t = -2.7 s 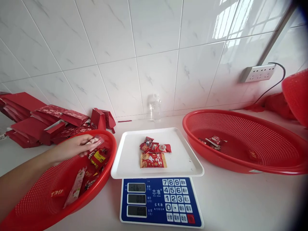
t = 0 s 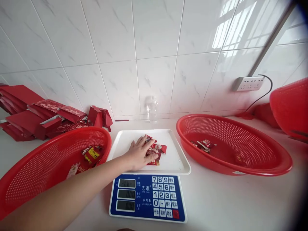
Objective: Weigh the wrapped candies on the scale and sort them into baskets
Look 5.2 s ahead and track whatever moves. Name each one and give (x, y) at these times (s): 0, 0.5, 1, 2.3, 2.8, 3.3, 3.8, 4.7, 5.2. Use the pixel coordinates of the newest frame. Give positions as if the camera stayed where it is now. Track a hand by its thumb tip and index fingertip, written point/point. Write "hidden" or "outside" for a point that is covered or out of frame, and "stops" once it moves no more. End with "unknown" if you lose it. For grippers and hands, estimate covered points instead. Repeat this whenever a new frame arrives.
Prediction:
large red and gold snack packet: (154, 160) (154, 160) (154, 160) (149, 159) (146, 159) (133, 162) (130, 160) (150, 150) (149, 149)
dark red wrapped candy: hidden (153, 153) (153, 153) (150, 149) (158, 157) (145, 154) hidden hidden hidden
small orange-red candy: hidden (140, 150) (140, 150) (139, 147) (126, 147) (126, 147) (126, 147) (126, 147) (135, 146)
small red wrapped candy: (154, 146) (154, 146) (154, 146) (154, 146) (154, 146) (154, 146) (149, 144) (142, 140) (141, 159)
left hand: (157, 152)/(153, 139) (138, 146)/(138, 130) (114, 193)/(119, 175) (106, 196)/(115, 178) (114, 202)/(124, 183) (114, 200)/(126, 184) (114, 200)/(127, 187) (115, 208)/(130, 194) (117, 208)/(131, 196)

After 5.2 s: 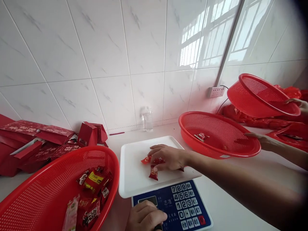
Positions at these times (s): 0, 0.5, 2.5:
right hand: (154, 171)/(150, 166) (171, 160)/(168, 153) (189, 130)/(190, 134)

